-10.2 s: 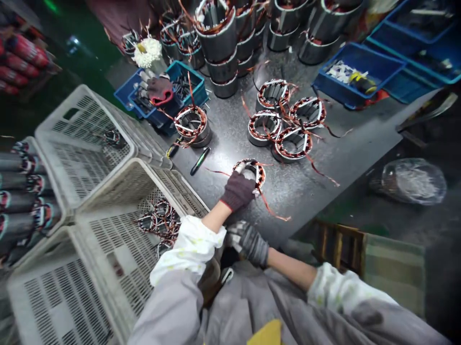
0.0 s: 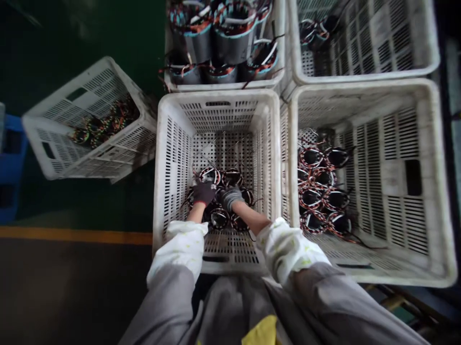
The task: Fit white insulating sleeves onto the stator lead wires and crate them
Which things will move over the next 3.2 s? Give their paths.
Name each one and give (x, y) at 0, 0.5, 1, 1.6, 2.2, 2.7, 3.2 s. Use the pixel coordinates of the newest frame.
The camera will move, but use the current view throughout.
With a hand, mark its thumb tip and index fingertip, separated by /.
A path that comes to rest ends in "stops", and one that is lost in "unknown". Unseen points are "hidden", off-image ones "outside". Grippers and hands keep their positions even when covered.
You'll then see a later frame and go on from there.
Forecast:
left hand: (215, 189)/(214, 189) (327, 245)/(317, 235) outside outside outside outside outside

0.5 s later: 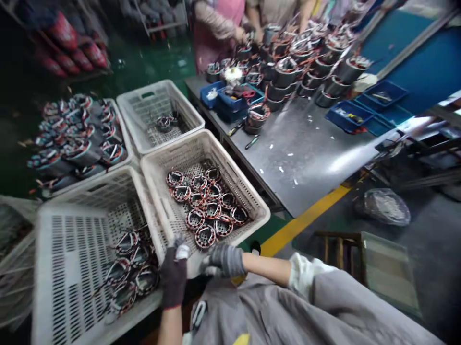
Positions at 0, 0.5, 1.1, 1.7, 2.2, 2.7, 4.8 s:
stack of wound stators: (282, 84) (282, 84) (282, 84) (282, 84) (277, 74) (285, 87) (324, 122)
left hand: (182, 249)/(181, 246) (268, 174)/(258, 167) (282, 142)/(275, 137) (302, 101)/(294, 96) (289, 66)/(276, 66) (297, 82)/(287, 82) (346, 113)/(341, 107)
right hand: (206, 274)/(203, 274) (278, 226)/(267, 219) (287, 180)/(278, 177) (319, 137)/(309, 136) (320, 137)/(312, 133) (320, 136)/(312, 132) unknown

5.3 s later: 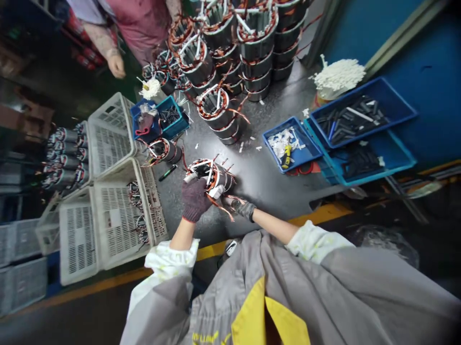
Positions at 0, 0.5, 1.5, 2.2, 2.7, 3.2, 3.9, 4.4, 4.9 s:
stack of wound stators: (213, 180) (231, 187) (226, 188) (227, 187) (237, 179) (232, 182) (224, 188) (236, 182) (237, 180)
left hand: (219, 186)/(211, 185) (238, 199)/(233, 191) (203, 192)/(215, 189) (217, 176)/(211, 162) (226, 181)/(221, 170) (225, 189)/(203, 170) (224, 192)/(201, 171) (232, 175)/(235, 167) (227, 168)/(226, 164)

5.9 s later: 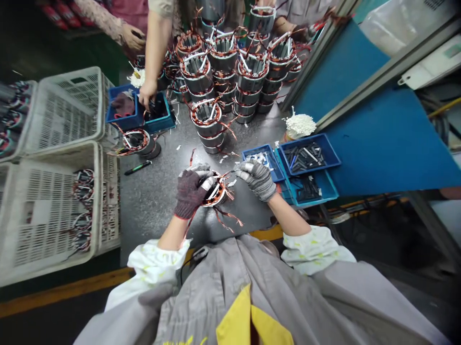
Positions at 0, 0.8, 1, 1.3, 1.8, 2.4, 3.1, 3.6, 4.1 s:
right hand: (234, 172)/(232, 172) (277, 183)/(274, 183) (304, 186)/(306, 187) (293, 183)/(298, 179) unknown

